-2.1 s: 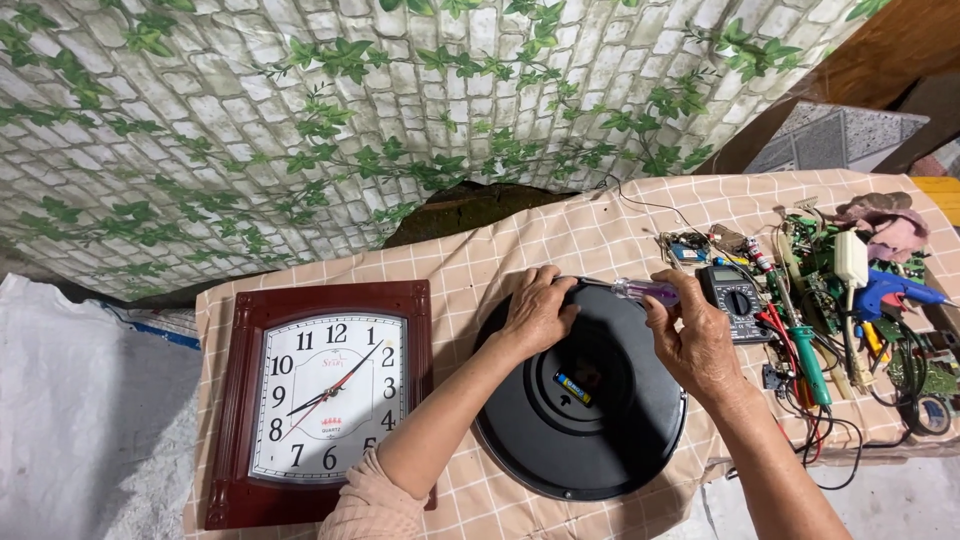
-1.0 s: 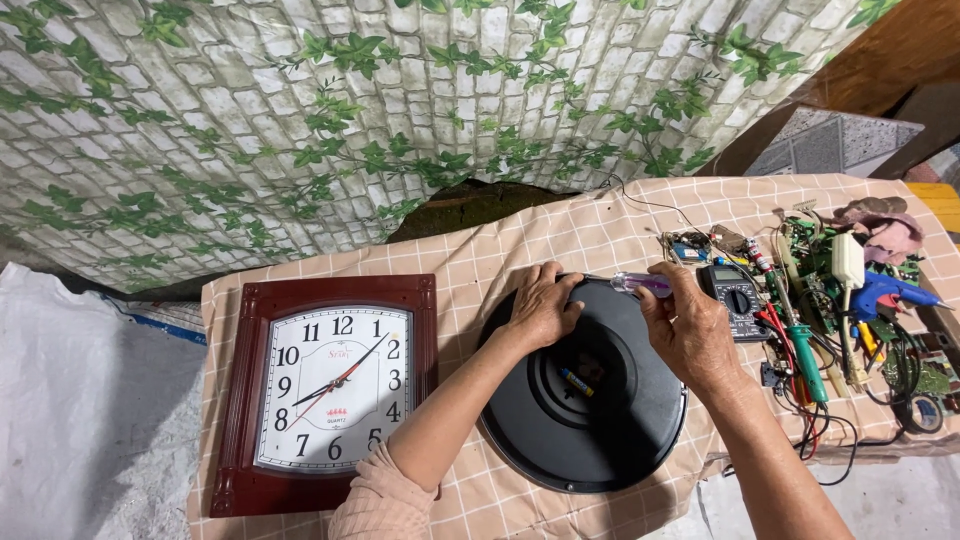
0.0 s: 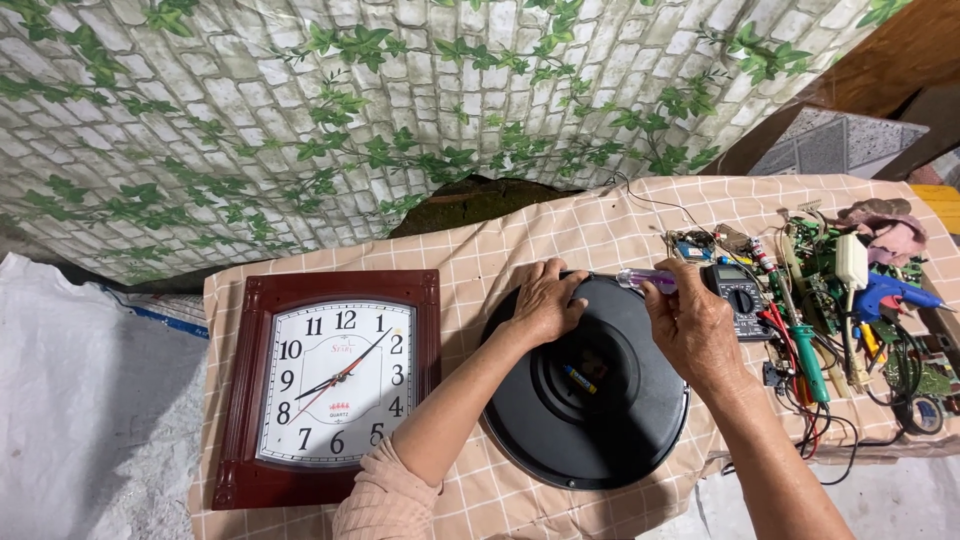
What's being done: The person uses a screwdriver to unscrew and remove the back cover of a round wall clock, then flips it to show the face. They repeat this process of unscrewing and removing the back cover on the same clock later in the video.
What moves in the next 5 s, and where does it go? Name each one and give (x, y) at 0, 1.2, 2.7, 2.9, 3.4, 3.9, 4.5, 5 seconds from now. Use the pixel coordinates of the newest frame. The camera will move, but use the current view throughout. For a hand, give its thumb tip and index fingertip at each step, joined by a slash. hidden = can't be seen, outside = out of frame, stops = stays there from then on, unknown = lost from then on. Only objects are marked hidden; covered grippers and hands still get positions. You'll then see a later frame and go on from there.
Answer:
left hand: (584, 304)/(585, 278) (583, 301)/(583, 271) (644, 288)/(648, 262) (640, 280)/(645, 258) (639, 283)/(638, 268) stops
right hand: (642, 286)/(654, 268) (633, 276)/(649, 268) (644, 272)/(664, 261) (633, 268)/(658, 265) (630, 273)/(642, 252) (627, 264)/(649, 259) (627, 267)/(633, 252) (628, 267)/(642, 256)

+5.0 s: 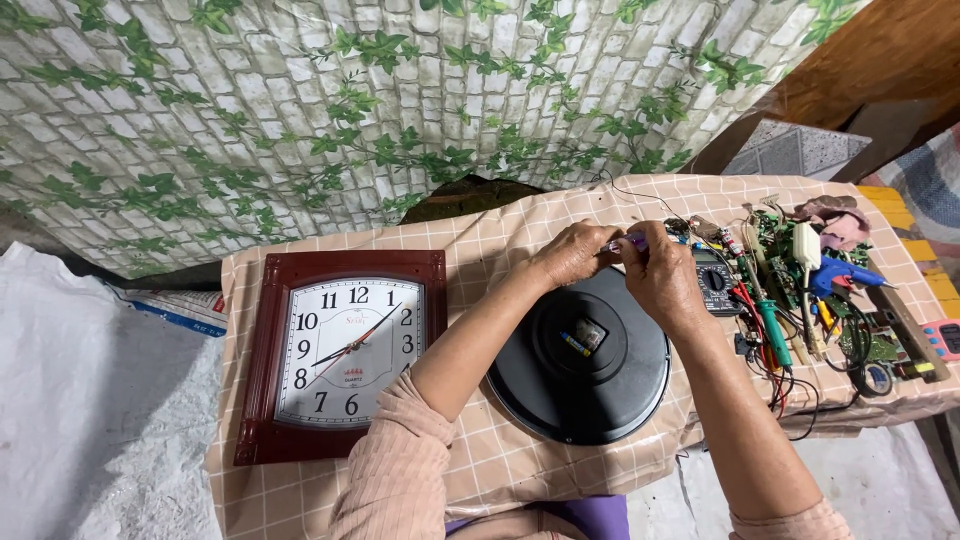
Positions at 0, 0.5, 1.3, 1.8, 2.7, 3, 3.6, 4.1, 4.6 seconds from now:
round white wall clock with black back: (578, 349) (578, 349) (579, 353) (578, 354) (583, 347) (587, 352) (584, 356) (565, 331) (626, 325)
purple-handled screwdriver: (619, 245) (626, 262) (696, 491) (658, 503) (647, 496) (651, 493) (652, 498) (641, 491) (638, 475)
left hand: (624, 258)/(626, 243) (580, 266)/(589, 230) (477, 362)/(482, 327) (500, 400)/(480, 356) (530, 420)/(506, 366) (542, 414)/(522, 367) (551, 371)/(508, 348) (537, 371)/(511, 340) (606, 410)/(585, 388)
right hand: (621, 242)/(633, 232) (633, 260)/(645, 249) (715, 418)/(717, 424) (628, 435)/(639, 442) (632, 432)/(638, 443) (639, 431)/(646, 429) (634, 438)/(640, 436) (632, 421)/(634, 407) (639, 392)/(625, 368)

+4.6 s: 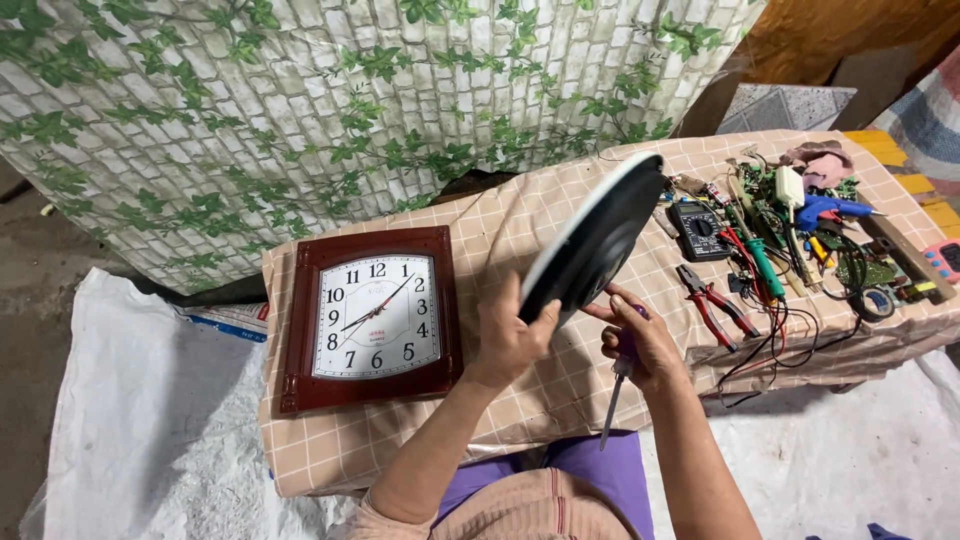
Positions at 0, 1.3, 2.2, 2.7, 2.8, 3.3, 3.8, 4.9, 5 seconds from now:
round white wall clock with black back: (593, 240) (602, 334) (603, 340) (595, 340) (589, 338) (583, 315) (575, 316) (575, 279) (571, 276)
purple-handled screwdriver: (621, 374) (664, 442) (695, 451) (692, 446) (693, 440) (708, 351) (700, 350) (679, 372) (672, 374)
left hand: (573, 300)/(554, 284) (579, 386)/(582, 383) (560, 303)/(555, 264) (567, 255)/(560, 257) (556, 257)/(548, 255) (518, 267)/(508, 272) (508, 278)/(499, 276) (512, 248)/(498, 248) (509, 242)/(496, 240)
right hand: (611, 297)/(603, 286) (657, 381)/(651, 372) (679, 387)/(676, 382) (675, 385)/(672, 374) (673, 379)/(672, 374) (668, 298)/(675, 297) (659, 302)/(667, 293) (662, 313)/(670, 303) (653, 314)/(660, 304)

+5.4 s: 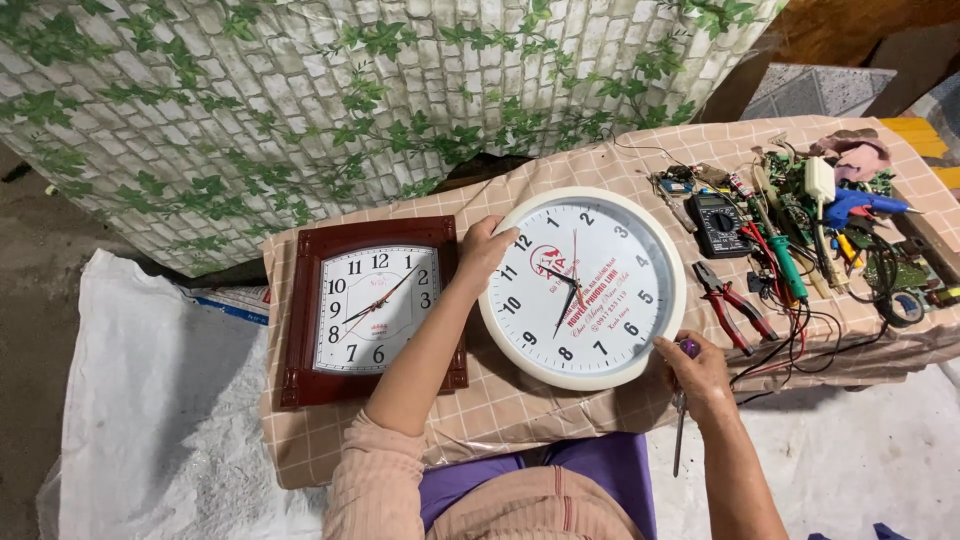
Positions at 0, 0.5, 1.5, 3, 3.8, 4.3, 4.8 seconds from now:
round white wall clock with black back: (582, 288) (587, 295) (592, 296) (591, 308) (598, 313) (589, 310) (589, 309)
purple-handled screwdriver: (681, 403) (682, 411) (678, 416) (689, 418) (673, 450) (709, 456) (697, 418)
left hand: (523, 232)/(518, 228) (538, 235)/(533, 233) (535, 279)/(513, 242) (512, 316)/(495, 296) (541, 324)/(509, 308) (518, 319)/(493, 302) (538, 338)/(495, 310)
right hand: (657, 339)/(666, 342) (653, 343)/(663, 356) (643, 343)/(657, 363) (661, 352)/(677, 357) (632, 377)/(655, 394) (665, 394)/(668, 394) (655, 353)/(672, 348)

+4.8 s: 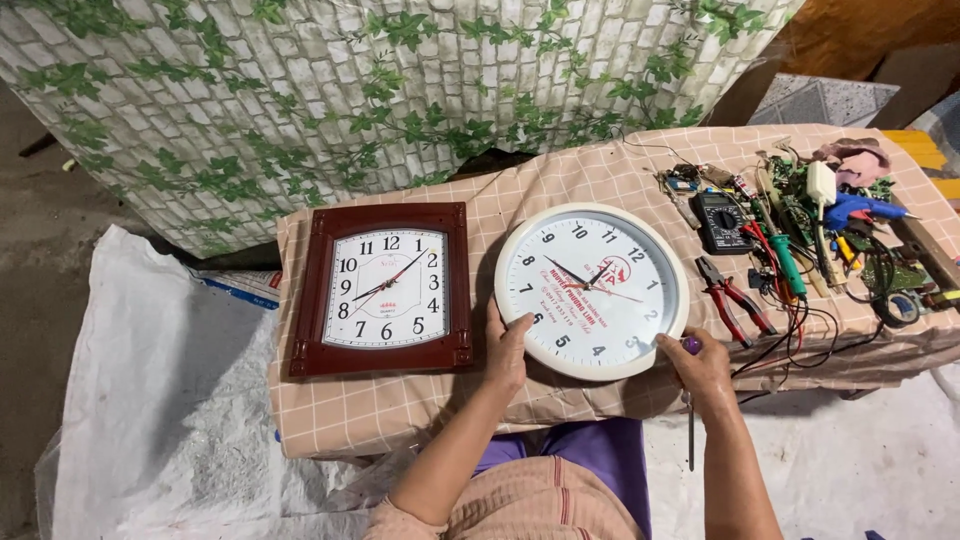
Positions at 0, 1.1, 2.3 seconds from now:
purple-handled screwdriver: (691, 401) (726, 403) (751, 231)
left hand: (541, 314)/(500, 288) (531, 296)/(495, 279) (524, 302)/(493, 281)
right hand: (653, 337)/(669, 334) (690, 335)/(704, 324) (770, 204)/(770, 216)

